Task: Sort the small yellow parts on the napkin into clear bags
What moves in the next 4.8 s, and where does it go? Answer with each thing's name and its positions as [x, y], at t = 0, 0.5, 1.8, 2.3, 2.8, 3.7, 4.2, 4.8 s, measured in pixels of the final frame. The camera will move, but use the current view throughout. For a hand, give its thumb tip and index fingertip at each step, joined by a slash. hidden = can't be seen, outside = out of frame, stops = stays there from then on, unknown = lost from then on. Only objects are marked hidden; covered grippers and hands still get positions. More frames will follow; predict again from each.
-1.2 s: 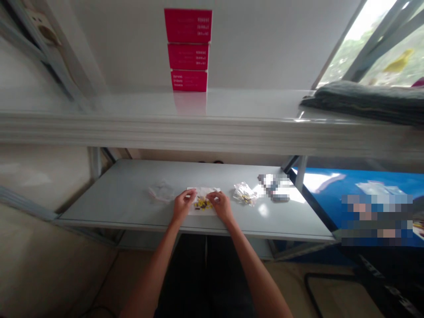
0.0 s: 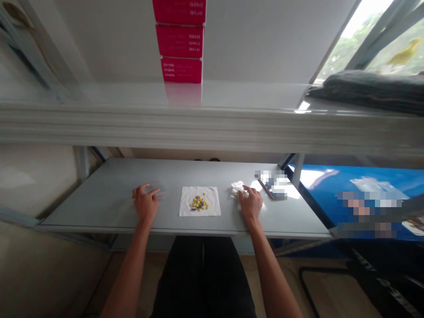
small clear zip bag: hidden [242, 190] [201, 212] [200, 218] [203, 221] [202, 224] [203, 218] [194, 196]
left hand: [154, 194]/[160, 190] [153, 196]/[160, 192] [196, 211]/[194, 216] [200, 219]/[197, 224] [204, 223]/[201, 228] [203, 224]/[198, 229] [199, 223]/[193, 229] [186, 200]/[184, 191]
right hand: [241, 191]/[242, 186] [248, 189]/[247, 188] [216, 206]/[217, 197] [196, 221]/[199, 226] [203, 227]/[202, 231] [208, 226]/[202, 234] [211, 217]/[209, 220] [205, 194]/[199, 193]

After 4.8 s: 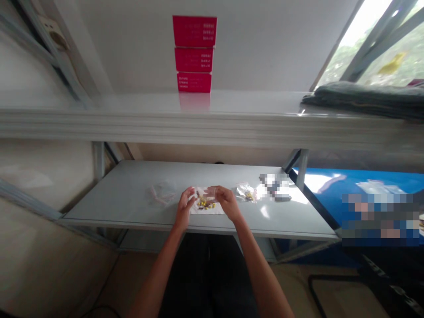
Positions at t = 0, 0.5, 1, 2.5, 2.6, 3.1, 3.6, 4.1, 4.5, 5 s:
small clear zip bag: [202, 194] [200, 189] [203, 192] [162, 190] [163, 188] hidden hidden hidden hidden hidden
small clear zip bag: hidden hidden hidden hidden hidden [242, 190] [241, 192] [219, 215] [222, 217] [226, 222]
left hand: [194, 198]/[192, 189] [196, 188]/[194, 182] [197, 190]/[197, 189] [177, 195]/[176, 187] [178, 195]/[176, 188] [179, 193]/[177, 186] [176, 192]/[179, 190] [219, 212]/[218, 215] [229, 216]/[225, 219] [230, 224]/[228, 224]
right hand: [212, 191]/[207, 192] [211, 190]/[208, 185] [213, 192]/[210, 193] [226, 189]/[223, 187] [236, 187]/[237, 179] [242, 189]/[242, 186] [244, 191]/[239, 190] [224, 203]/[223, 212] [243, 205]/[244, 203] [227, 217]/[230, 228]

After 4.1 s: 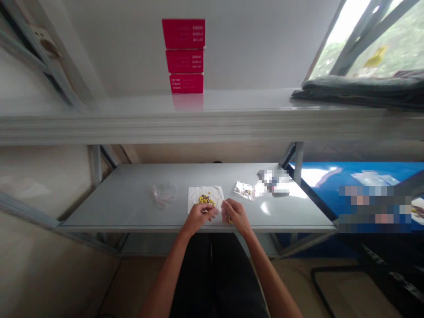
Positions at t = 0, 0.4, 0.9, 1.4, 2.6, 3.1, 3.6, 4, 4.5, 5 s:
small clear zip bag: [219, 212] [222, 214] [226, 219] [226, 216] [198, 192] [199, 191] [201, 191] [204, 188] [203, 191] [172, 178]
left hand: [219, 209]/[218, 212] [229, 212]/[225, 216] [230, 220]/[228, 221] [229, 218]/[226, 221] [194, 191]/[191, 186] [192, 189]/[189, 184] [192, 188]/[191, 183] [198, 194]/[198, 184] [198, 192]/[197, 189] [169, 183]/[169, 180]
right hand: [223, 201]/[223, 209] [242, 201]/[243, 199] [227, 214]/[230, 224] [229, 215]/[231, 224] [209, 189]/[209, 186] [210, 191]/[208, 192] [211, 191]/[208, 191] [210, 190]/[208, 191] [210, 190]/[206, 192] [222, 187]/[216, 184]

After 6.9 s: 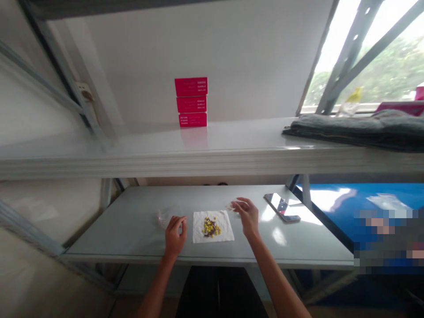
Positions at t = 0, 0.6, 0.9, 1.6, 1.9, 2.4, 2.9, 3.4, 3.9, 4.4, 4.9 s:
small clear zip bag: [235, 207] [195, 223] [197, 218] [203, 210] [204, 213] [203, 216] [205, 217] [208, 217] [205, 218] [171, 220] [177, 217]
left hand: [185, 221]/[189, 219] [199, 224]/[199, 229] [196, 220]/[199, 224] [195, 209]/[197, 204] [198, 209]/[197, 207] [195, 212]/[193, 206] [197, 214]/[195, 207] [201, 218]/[203, 211] [202, 215]/[199, 210] [165, 216]/[162, 209] [182, 220]/[185, 215]
right hand: [234, 201]/[237, 200] [198, 220]/[197, 214] [202, 219]/[196, 211] [213, 202]/[206, 200] [217, 207]/[212, 203] [214, 212]/[212, 215] [213, 214]/[213, 216] [214, 214]/[213, 215] [213, 215]/[211, 216] [226, 207]/[224, 211] [256, 220]/[252, 220]

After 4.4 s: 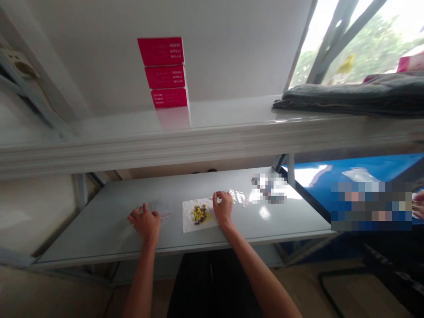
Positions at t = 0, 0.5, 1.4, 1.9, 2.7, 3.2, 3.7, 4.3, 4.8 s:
small clear zip bag: [238, 197] [237, 195] [216, 197] [194, 200] [192, 204] stops
left hand: [151, 211]/[147, 203] [170, 212]/[172, 206] [185, 210]/[186, 203] [190, 198]/[182, 193] [192, 201]/[193, 203] [191, 201]/[189, 202] [192, 201]/[193, 203] [192, 202]/[193, 203] [192, 205]/[193, 208]
right hand: [215, 194]/[212, 198] [244, 203]/[241, 204] [221, 193]/[223, 184] [200, 198]/[199, 202] [195, 202]/[193, 207] [195, 202]/[193, 204] [196, 201]/[194, 204] [197, 203]/[195, 202] [203, 201]/[201, 205]

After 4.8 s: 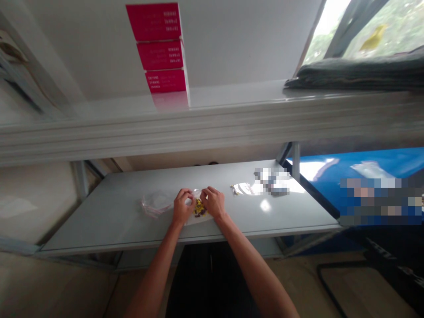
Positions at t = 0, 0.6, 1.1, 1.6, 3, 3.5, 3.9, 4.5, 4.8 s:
small clear zip bag: [196, 196] [193, 193] [193, 194] [191, 193] [192, 196] [190, 196] [193, 197] [166, 195] [171, 198]
left hand: [193, 197]/[194, 201] [189, 194]/[184, 185] [188, 193]/[183, 186] [183, 191]/[180, 186] [185, 192]/[185, 188] [183, 192]/[182, 192] [190, 194]/[186, 187] [160, 197]/[163, 192] [171, 199]/[171, 190]
right hand: [204, 193]/[202, 198] [203, 191]/[199, 189] [205, 194]/[200, 194] [202, 195]/[198, 195] [200, 193]/[198, 195] [199, 194]/[196, 192] [200, 191]/[197, 194] [223, 186]/[219, 183] [249, 190]/[251, 181]

